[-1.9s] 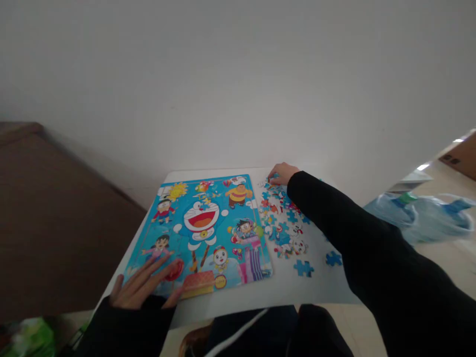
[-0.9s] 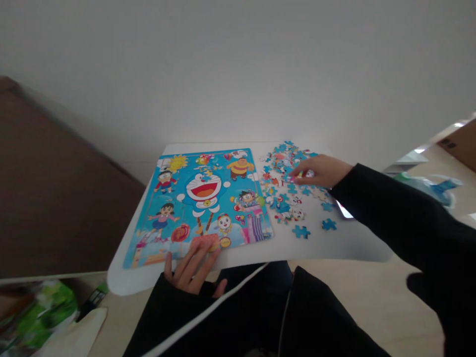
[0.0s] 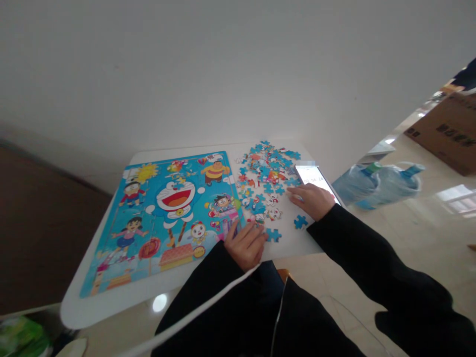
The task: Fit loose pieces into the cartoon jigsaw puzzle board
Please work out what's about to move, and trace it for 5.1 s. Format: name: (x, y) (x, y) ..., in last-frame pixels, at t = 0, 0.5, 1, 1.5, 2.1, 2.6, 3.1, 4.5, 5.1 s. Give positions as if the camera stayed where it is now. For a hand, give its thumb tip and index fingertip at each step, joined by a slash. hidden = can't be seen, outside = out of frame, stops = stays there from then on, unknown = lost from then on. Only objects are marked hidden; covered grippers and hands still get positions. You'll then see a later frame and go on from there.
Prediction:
pink and blue puzzle piece: (290, 193) (290, 195) (287, 202) (247, 244) (218, 224) (214, 221) (217, 228) (219, 226) (213, 225)
left hand: (263, 243)/(267, 238) (275, 241)/(276, 226) (275, 234)/(271, 212) (235, 246)/(240, 248) (211, 225)/(215, 227) (209, 220)/(210, 224) (213, 238)/(209, 229) (205, 244)/(211, 236) (204, 243)/(209, 237)
right hand: (292, 196)/(287, 190) (291, 193)/(286, 188) (285, 200)/(280, 195) (259, 236)/(252, 231) (266, 208)/(266, 203) (226, 218)/(216, 211) (221, 226)/(220, 222) (227, 226)/(222, 225) (215, 237)/(212, 229)

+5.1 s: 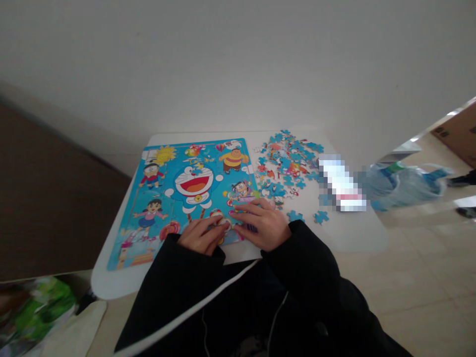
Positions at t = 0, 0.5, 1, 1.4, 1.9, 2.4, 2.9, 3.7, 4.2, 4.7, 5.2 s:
whitish puzzle piece: hidden hidden hidden hidden hidden (267, 166) (262, 169) (221, 201) stops
right hand: (235, 226)/(231, 217) (229, 228)/(223, 218) (232, 228)/(230, 219) (234, 227)/(229, 222) (267, 178)/(257, 172) (271, 172)/(266, 164) (265, 169)/(266, 168) (226, 197)/(223, 197) (228, 197)/(225, 197) (228, 200)/(226, 198) (226, 203)/(226, 199)

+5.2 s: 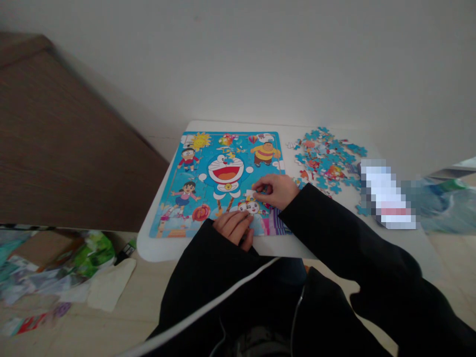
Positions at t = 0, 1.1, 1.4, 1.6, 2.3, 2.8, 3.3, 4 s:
whitish puzzle piece: (251, 194) (251, 193) (278, 204) (329, 197) (328, 193) hidden hidden hidden
right hand: (254, 195)/(253, 191) (250, 198)/(248, 191) (283, 204)/(279, 201) (338, 201)/(333, 197) (335, 197)/(328, 190) (314, 207)/(300, 204) (324, 189)/(318, 174) (359, 160)/(352, 149)

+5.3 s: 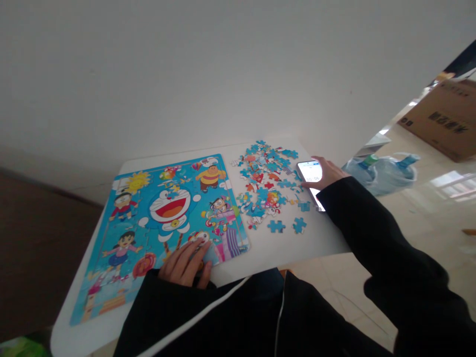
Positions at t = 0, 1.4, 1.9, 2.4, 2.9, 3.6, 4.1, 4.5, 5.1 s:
left hand: (205, 257)/(208, 244) (205, 257)/(208, 245) (205, 258)/(209, 244) (206, 258)/(209, 244) (207, 258)/(210, 243) (208, 259)/(210, 243) (209, 261)/(211, 243) (209, 261)/(211, 243) (208, 271)/(206, 251)
right hand: (301, 183)/(311, 158) (255, 183)/(255, 177) (264, 174)/(257, 167) (246, 201)/(243, 190) (246, 191)/(243, 191) (248, 185)/(245, 182) stops

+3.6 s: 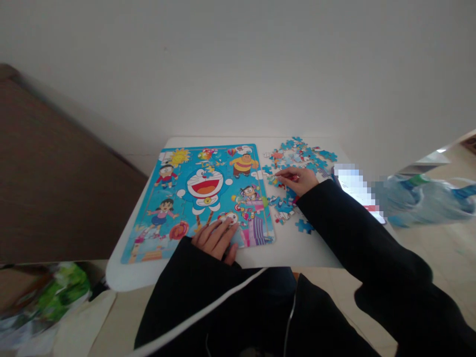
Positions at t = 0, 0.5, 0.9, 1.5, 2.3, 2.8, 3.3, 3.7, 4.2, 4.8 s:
orange and pink joined puzzle pieces: (300, 200) (300, 200) (300, 200) (300, 200) (300, 200) (300, 201) (300, 198) (294, 177) (212, 159) (212, 161)
left hand: (233, 240)/(237, 225) (233, 241)/(237, 225) (233, 241)/(237, 225) (231, 250)/(231, 231) (231, 248)/(230, 232) (228, 250)/(231, 231) (226, 248)/(227, 231) (157, 258)/(160, 234) (207, 163)/(207, 155) (208, 165)/(207, 158)
right hand: (279, 178)/(275, 176) (280, 179)/(275, 176) (279, 180)/(275, 177) (278, 179)/(274, 178) (308, 169)/(307, 165) (303, 215)/(294, 189) (298, 205)/(295, 180) (293, 167)/(293, 159) (211, 155)/(211, 152) (216, 155)/(215, 154)

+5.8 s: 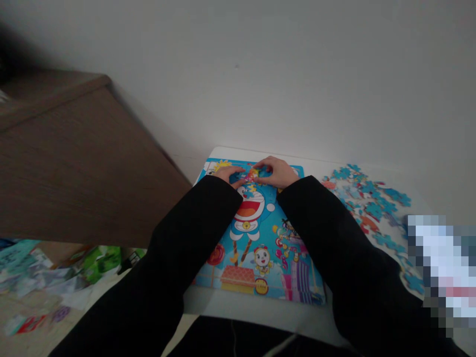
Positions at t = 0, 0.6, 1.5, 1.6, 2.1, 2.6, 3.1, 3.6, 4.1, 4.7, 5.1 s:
right hand: (255, 180)/(254, 169) (259, 189)/(258, 175) (259, 168)/(257, 167) (259, 171)/(259, 172) (252, 179)/(257, 172) (260, 171)/(257, 169) (258, 174)/(258, 169) stops

